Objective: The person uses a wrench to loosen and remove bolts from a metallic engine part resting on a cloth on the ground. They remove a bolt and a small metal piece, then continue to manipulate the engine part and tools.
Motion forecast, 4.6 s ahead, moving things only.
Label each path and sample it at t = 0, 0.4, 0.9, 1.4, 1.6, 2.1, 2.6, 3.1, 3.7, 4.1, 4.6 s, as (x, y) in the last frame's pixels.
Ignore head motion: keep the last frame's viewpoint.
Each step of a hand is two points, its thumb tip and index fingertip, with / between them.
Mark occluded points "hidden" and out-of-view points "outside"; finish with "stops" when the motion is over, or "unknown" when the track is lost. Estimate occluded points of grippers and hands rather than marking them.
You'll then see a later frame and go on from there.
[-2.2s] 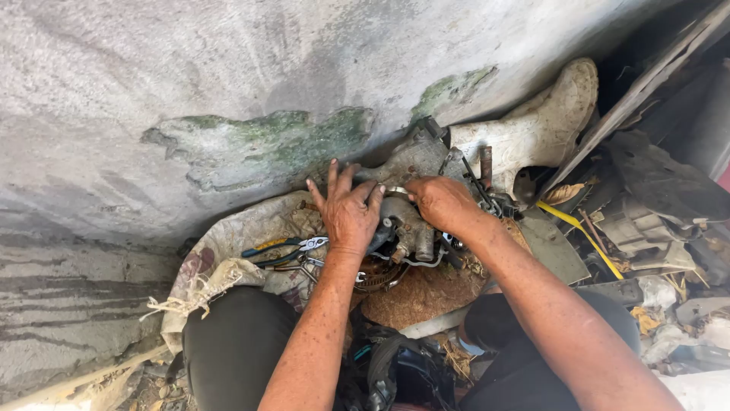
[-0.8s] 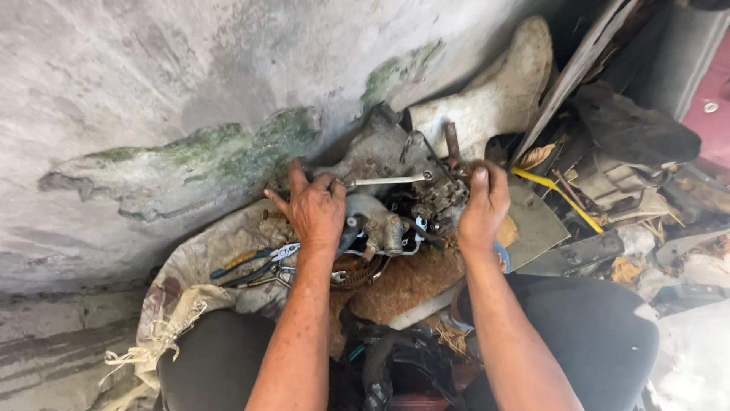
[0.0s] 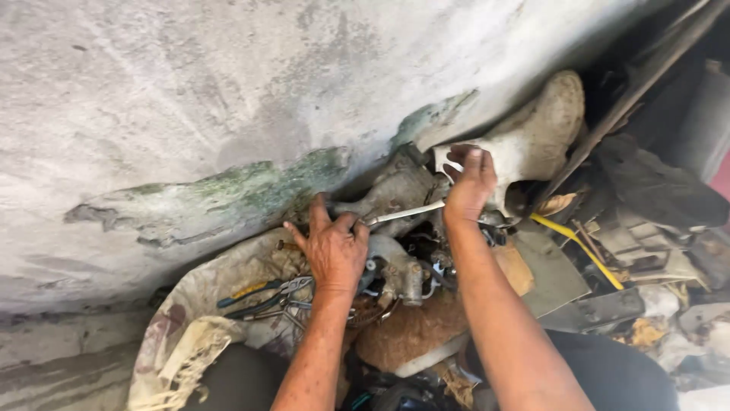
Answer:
silver ring wrench: (411, 212) (399, 198) (389, 200) (405, 216) (405, 224) (408, 222) (390, 206) (383, 205) (382, 203) (390, 238) (390, 237)
left hand: (359, 225)/(355, 221) (357, 226)/(353, 221) (355, 227)/(353, 221) (356, 227)/(353, 224) (355, 225)/(353, 220) (353, 223)/(354, 217) (356, 223)/(353, 217) (351, 222)/(351, 217) (351, 232)/(347, 212) (346, 241)/(354, 213) (353, 242)/(360, 218)
right hand: (476, 151)/(462, 151) (464, 121)/(446, 131) (403, 175)/(414, 173) (426, 209)/(432, 208) (427, 225)/(434, 230) (447, 191)/(443, 183) (435, 146)/(435, 132) (396, 190)/(406, 177) (401, 212)/(400, 202) (399, 253)/(401, 250) (400, 246)/(403, 248)

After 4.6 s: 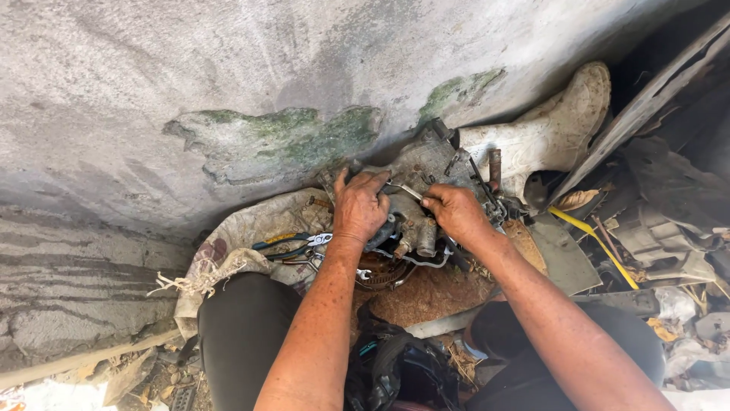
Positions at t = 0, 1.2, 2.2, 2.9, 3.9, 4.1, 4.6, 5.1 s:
silver ring wrench: (415, 194) (427, 193) (421, 168) (421, 176) (425, 173) (416, 170) (416, 157) (418, 183)
left hand: (382, 195)/(390, 175) (383, 198)/(391, 178) (389, 195)/(388, 180) (390, 189)/(387, 179) (392, 185)/(389, 176) (391, 191)/(387, 176) (391, 187)/(387, 179) (384, 185)/(386, 173)
right hand: (424, 203)/(426, 205) (446, 171)/(452, 167) (450, 102)/(451, 105) (438, 173)/(448, 166) (473, 124)/(476, 117) (464, 111)/(463, 101) (432, 130)/(434, 122) (442, 192)/(436, 193)

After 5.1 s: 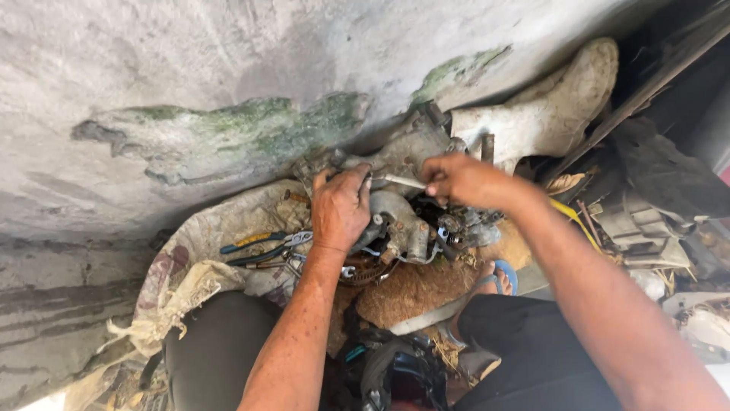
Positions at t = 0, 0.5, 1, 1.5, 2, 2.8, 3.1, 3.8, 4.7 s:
silver ring wrench: (406, 182) (405, 191) (404, 192) (420, 184) (399, 157) (403, 148) (414, 161) (414, 194) (418, 185)
left hand: (367, 183)/(369, 169) (357, 182)/(366, 162) (361, 186)/(372, 174) (366, 191)/(373, 181) (366, 195)/(368, 184) (372, 183)/(368, 170) (364, 179)/(364, 167) (367, 184)/(375, 173) (366, 189)/(372, 175)
right hand: (433, 193)/(426, 193) (424, 201)/(412, 189) (416, 199)/(402, 188) (473, 149)/(476, 135) (455, 94)/(450, 79) (427, 112)/(427, 108) (453, 143)/(453, 144) (444, 209)/(441, 210) (479, 147)/(476, 140)

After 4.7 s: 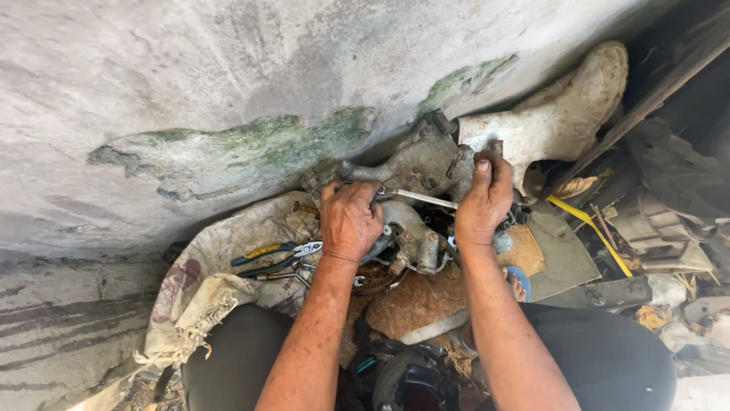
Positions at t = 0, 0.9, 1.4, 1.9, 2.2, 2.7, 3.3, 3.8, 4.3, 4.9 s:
silver ring wrench: (425, 199) (410, 160) (425, 185) (415, 211) (413, 212) (415, 216) (423, 186) (407, 163) (418, 161) (418, 209)
right hand: (487, 160)/(483, 152) (436, 121)/(443, 120) (459, 172)/(458, 164) (441, 230)/(437, 225) (444, 241)/(436, 238) (438, 219)/(437, 210) (474, 146)/(479, 131) (474, 88)/(481, 82) (442, 134)/(437, 128) (451, 223)/(445, 223)

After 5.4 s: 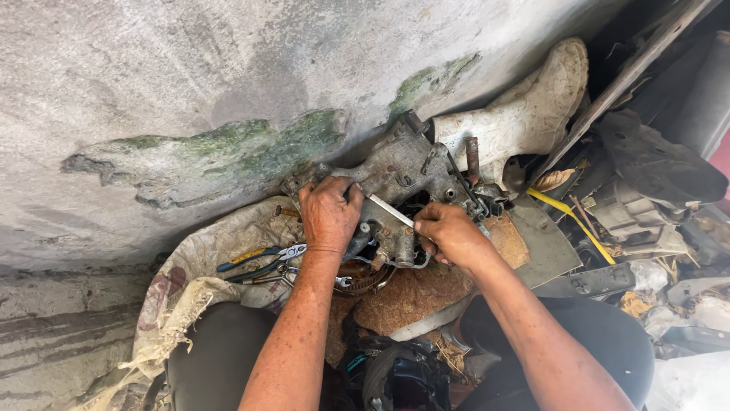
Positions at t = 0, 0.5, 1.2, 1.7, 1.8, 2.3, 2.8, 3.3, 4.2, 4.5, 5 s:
silver ring wrench: (391, 210) (383, 220) (404, 189) (384, 156) (389, 159) (397, 155) (366, 186) (333, 196) (329, 193) (330, 183) (316, 198)
left hand: (355, 185)/(355, 184) (355, 188)/(358, 183) (353, 184)/(352, 186) (352, 187)/(349, 188) (351, 185)/(349, 185) (346, 179)/(350, 178) (338, 181)/(348, 172) (331, 205)/(335, 202) (336, 189)/(340, 186) (339, 183)/(336, 180) (301, 215)/(286, 215)
right hand: (416, 226)/(414, 225) (402, 252)/(401, 242) (444, 181)/(448, 172) (398, 126)/(399, 128) (411, 134)/(410, 136) (422, 126)/(420, 128) (384, 231)/(378, 206) (388, 234)/(396, 207) (375, 235)/(359, 192) (374, 233)/(360, 189) (378, 224)/(358, 190)

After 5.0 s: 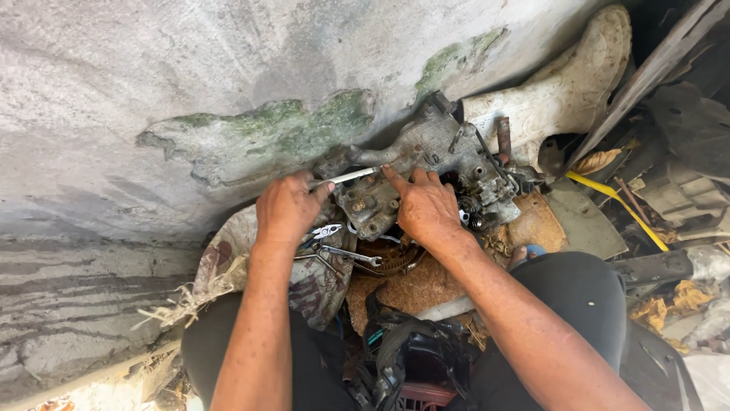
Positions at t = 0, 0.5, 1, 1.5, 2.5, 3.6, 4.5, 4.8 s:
silver ring wrench: (347, 177) (393, 202) (406, 196) (405, 195) (431, 164) (428, 128) (379, 207) (375, 204)
grey metal engine part: (420, 167) (422, 170) (423, 175) (428, 180) (424, 171) (416, 169) (429, 177) (429, 175)
left hand: (333, 192)/(319, 194) (397, 245)/(391, 240) (414, 233)/(410, 235) (379, 189)/(388, 161) (378, 187)/(391, 162) (374, 188)/(370, 147) (377, 167)/(388, 165) (384, 168)/(391, 171)
right hand: (406, 202)/(387, 170) (428, 176)/(420, 157) (420, 206)/(417, 191) (420, 246)/(407, 205) (466, 169)/(480, 157) (477, 129)/(477, 122) (371, 230)/(368, 229) (357, 225)/(359, 223)

